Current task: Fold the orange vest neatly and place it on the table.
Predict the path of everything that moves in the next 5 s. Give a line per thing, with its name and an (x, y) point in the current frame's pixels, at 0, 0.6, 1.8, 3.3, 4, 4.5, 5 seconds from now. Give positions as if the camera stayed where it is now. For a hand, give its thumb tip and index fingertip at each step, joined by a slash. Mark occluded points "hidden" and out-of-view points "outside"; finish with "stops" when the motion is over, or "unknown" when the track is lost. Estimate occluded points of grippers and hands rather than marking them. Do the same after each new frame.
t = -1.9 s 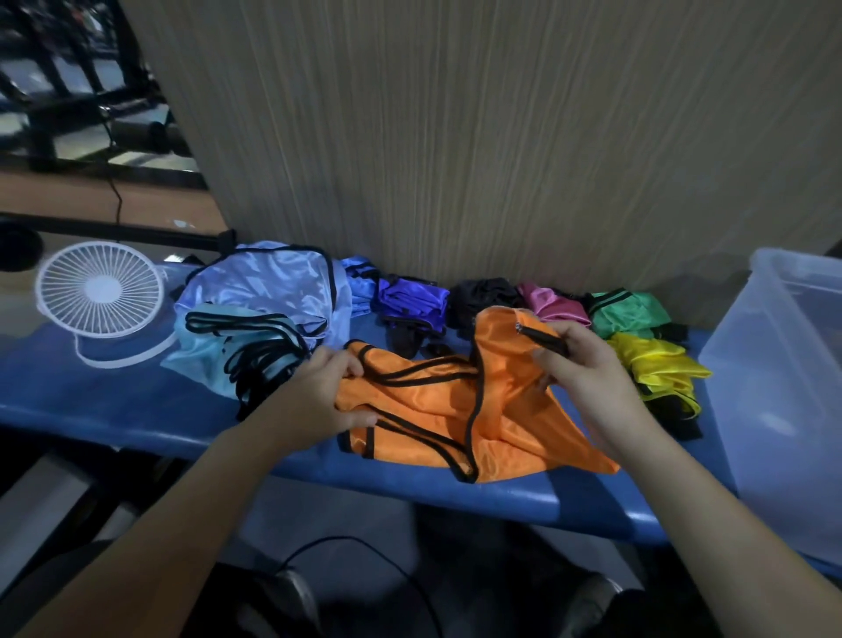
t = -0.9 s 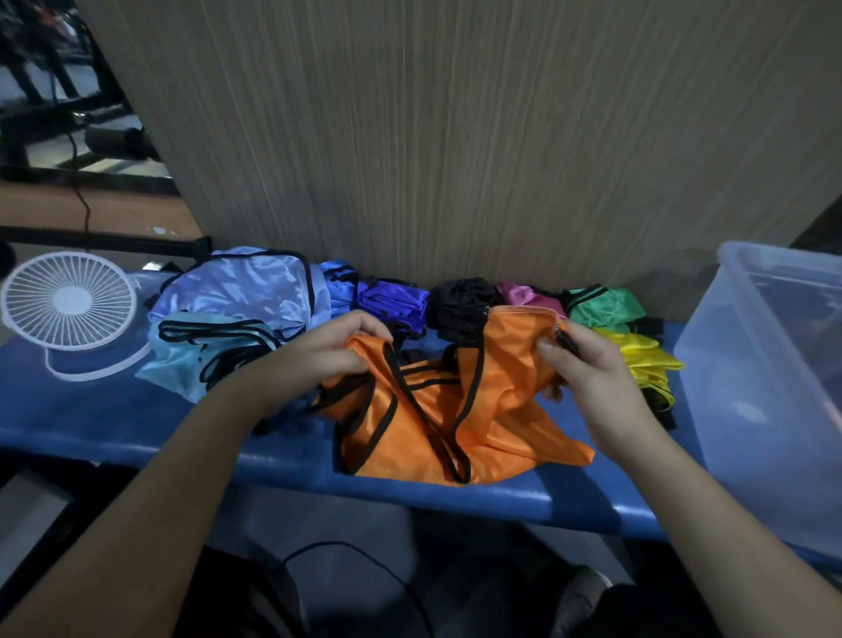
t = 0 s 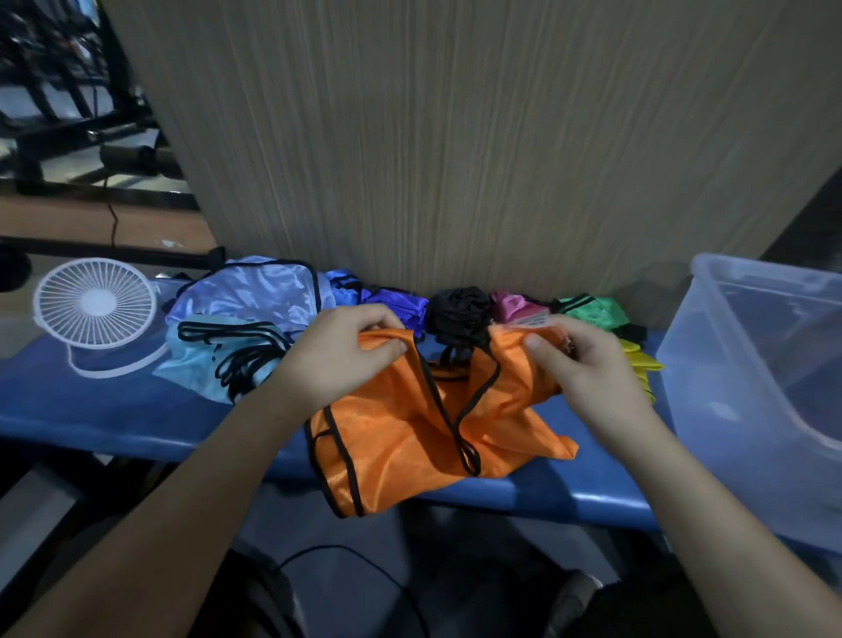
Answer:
orange vest with black trim: (428, 421) (485, 568) (443, 488) (429, 473) (421, 474) (419, 497) (424, 487)
left hand: (403, 342)/(406, 341) (498, 294)/(475, 311) (322, 251)/(307, 265) (440, 356)/(432, 348) (441, 363)/(432, 361) (456, 437)/(464, 389) (424, 404)/(440, 372)
right hand: (523, 337)/(515, 336) (731, 281)/(724, 338) (682, 242)/(681, 252) (470, 363)/(481, 366) (460, 389)/(431, 371) (427, 388)/(451, 349) (442, 417)/(443, 391)

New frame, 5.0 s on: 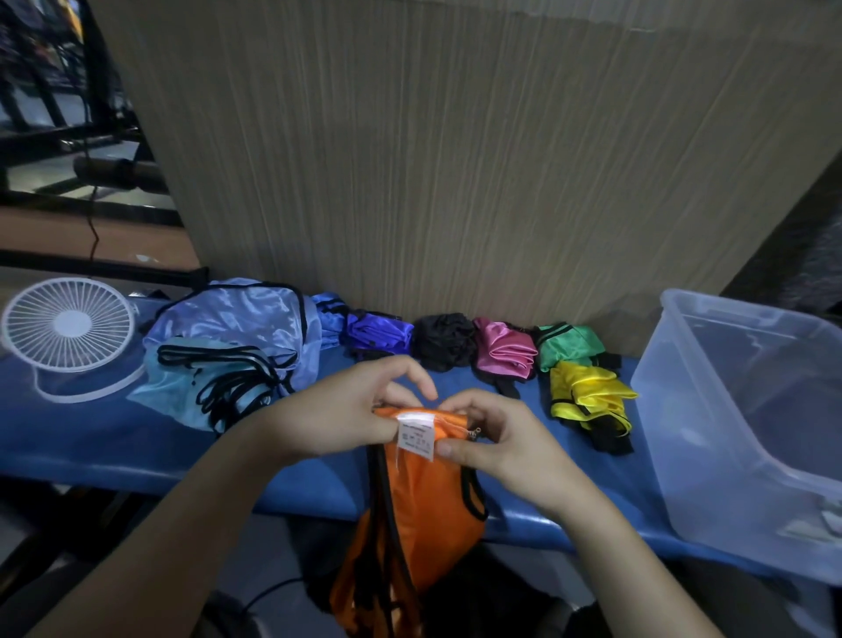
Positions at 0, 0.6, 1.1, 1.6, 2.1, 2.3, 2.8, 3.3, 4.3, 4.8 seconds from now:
orange vest with black trim: (414, 520) (443, 540) (410, 566) (404, 520) (432, 517) (440, 495) (452, 382) (452, 324) (448, 399) (457, 482)
left hand: (414, 434)/(431, 402) (465, 430)/(454, 399) (445, 397)/(432, 394) (380, 345)/(366, 353) (365, 308)/(373, 318) (391, 241)/(390, 241) (408, 130)/(412, 134) (422, 98)/(423, 105) (425, 205)/(424, 208) (441, 429)/(430, 426)
right hand: (432, 447)/(433, 421) (439, 409)/(439, 399) (440, 519)/(437, 479) (480, 469)/(493, 489) (513, 439)/(516, 448) (521, 394)/(516, 394) (525, 282)/(525, 284) (509, 233)/(507, 230) (508, 294)/(503, 283) (524, 410)/(507, 392)

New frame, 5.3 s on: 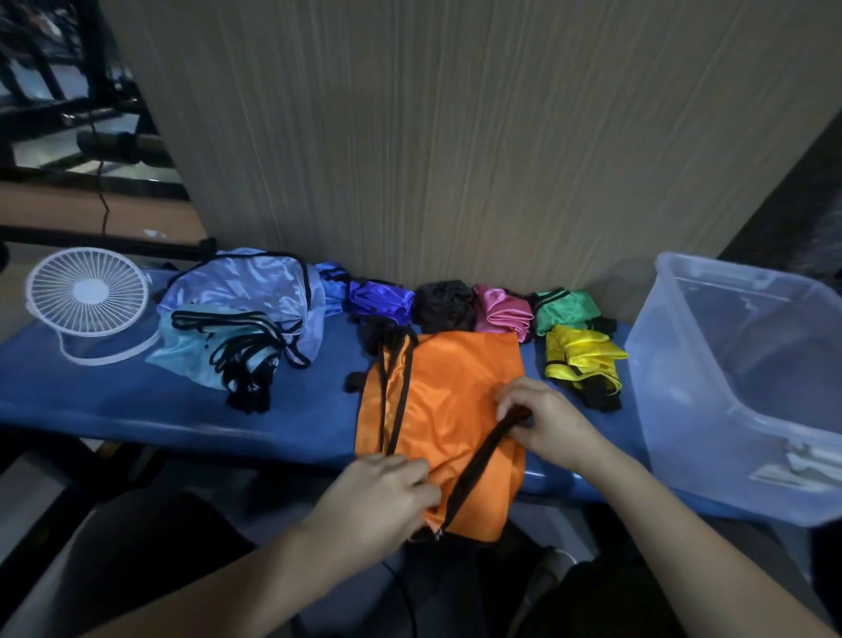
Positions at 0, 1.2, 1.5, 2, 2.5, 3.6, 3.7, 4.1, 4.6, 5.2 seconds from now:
orange vest with black trim: (441, 428) (437, 430) (433, 430) (433, 431) (433, 423) (446, 407) (446, 412) (446, 417) (439, 419) (433, 419)
left hand: (417, 547)/(430, 526) (409, 340)/(409, 331) (387, 350)/(400, 342) (406, 373)/(400, 333) (403, 341)/(394, 326) (390, 377)/(405, 366) (381, 413)/(405, 398) (400, 471)/(404, 440) (420, 385)/(422, 355) (415, 397)/(423, 351)
right hand: (515, 434)/(500, 425) (492, 348)/(496, 333) (486, 356)/(491, 353) (485, 368)/(476, 343) (490, 344)/(495, 336) (509, 384)/(503, 371) (512, 407)/(504, 394) (502, 461)/(493, 437) (462, 410)/(470, 368) (460, 414)/(469, 366)

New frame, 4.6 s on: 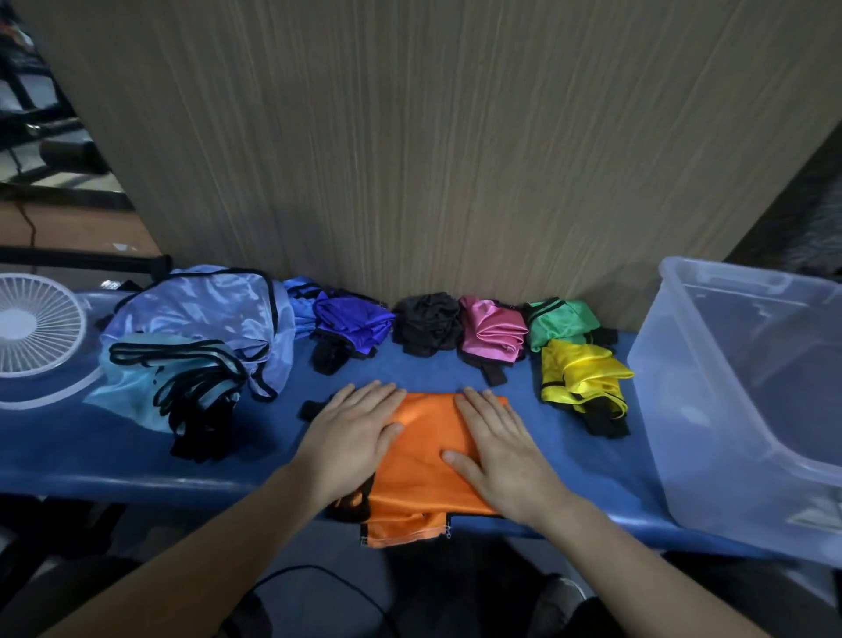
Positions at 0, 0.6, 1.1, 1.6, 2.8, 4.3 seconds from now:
orange vest with black trim: (424, 458) (416, 460) (417, 449) (406, 447) (401, 433) (399, 426)
left hand: (400, 420)/(403, 381) (394, 434)/(403, 379) (391, 434)/(383, 388) (409, 390)/(391, 363) (404, 365)/(412, 343) (377, 358)/(379, 341)
right hand: (449, 450)/(458, 394) (446, 456)/(456, 393) (464, 425)/(477, 399) (485, 437)/(491, 471) (460, 396)/(467, 399) (450, 383)/(466, 369)

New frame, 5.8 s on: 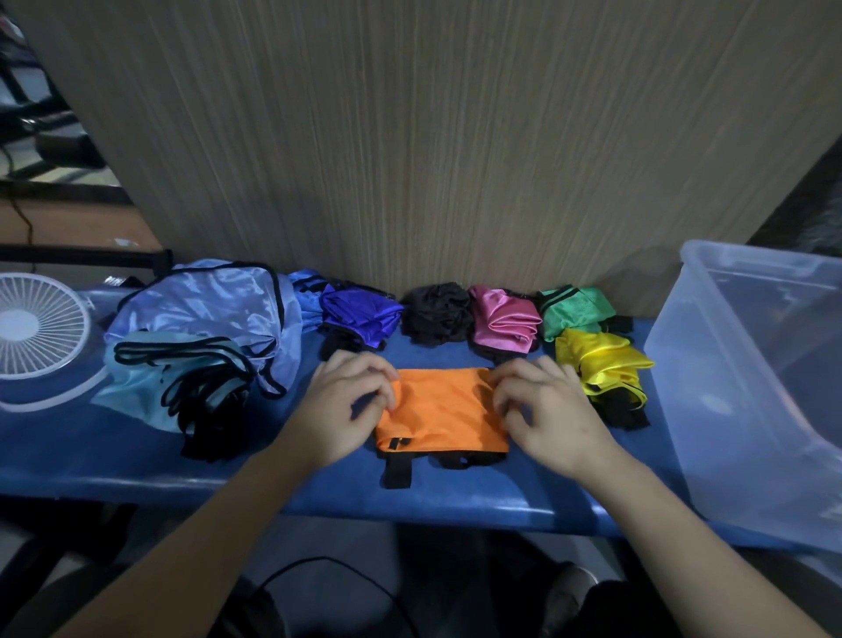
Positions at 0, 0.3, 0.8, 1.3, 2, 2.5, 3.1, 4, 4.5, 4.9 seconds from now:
orange vest with black trim: (442, 414) (435, 417) (436, 416) (437, 417) (441, 428) (447, 436) (441, 433) (484, 396) (484, 395) (507, 400)
left hand: (383, 397)/(389, 409) (427, 412)/(429, 362) (419, 428)/(415, 367) (410, 392)/(395, 351) (415, 410)/(396, 366) (415, 429)/(411, 376) (406, 438)/(400, 376) (460, 403)/(465, 371) (446, 411)/(453, 374) (337, 392)/(341, 374)
right hand: (510, 412)/(499, 414) (438, 427)/(448, 373) (445, 437)/(457, 376) (463, 396)/(467, 354) (459, 418)/(465, 368) (465, 428)/(471, 373) (434, 472)/(432, 410) (495, 431)/(484, 381) (479, 437)/(465, 370) (380, 426)/(381, 376)

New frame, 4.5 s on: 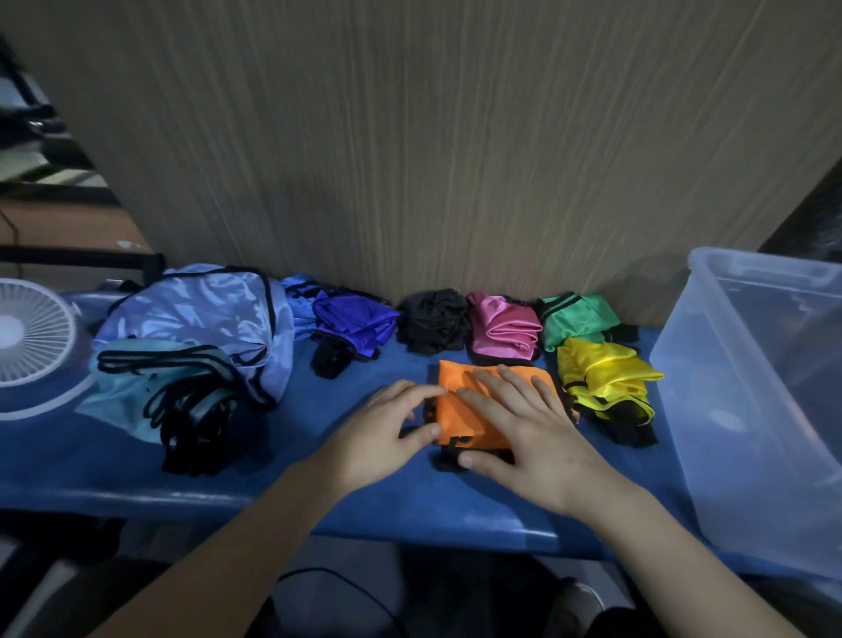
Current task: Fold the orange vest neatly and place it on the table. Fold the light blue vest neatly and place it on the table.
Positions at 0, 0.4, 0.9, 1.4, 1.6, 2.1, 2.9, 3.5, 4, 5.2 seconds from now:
orange vest with black trim: (480, 408) (508, 415) stops
light blue vest with black trim: (163, 397) (163, 397) (163, 397) (179, 393) (176, 390) (202, 399) (292, 487) (302, 527) (368, 546) (364, 559)
left hand: (439, 425)/(448, 385) (324, 404)/(330, 385) (195, 397)/(200, 372) (119, 378)/(112, 345) (120, 374)/(110, 363) (139, 344)/(136, 359) (261, 363)/(251, 351) (249, 349)/(246, 341) (240, 354)/(191, 361) (388, 473)/(375, 366)
right hand: (470, 457)/(459, 382) (368, 442)/(372, 388) (275, 432)/(290, 392) (170, 400)/(206, 369) (152, 410)/(210, 368) (241, 397)/(231, 368) (310, 433)/(311, 396) (448, 375)/(422, 359) (483, 338)/(461, 364) (394, 379)/(376, 370)

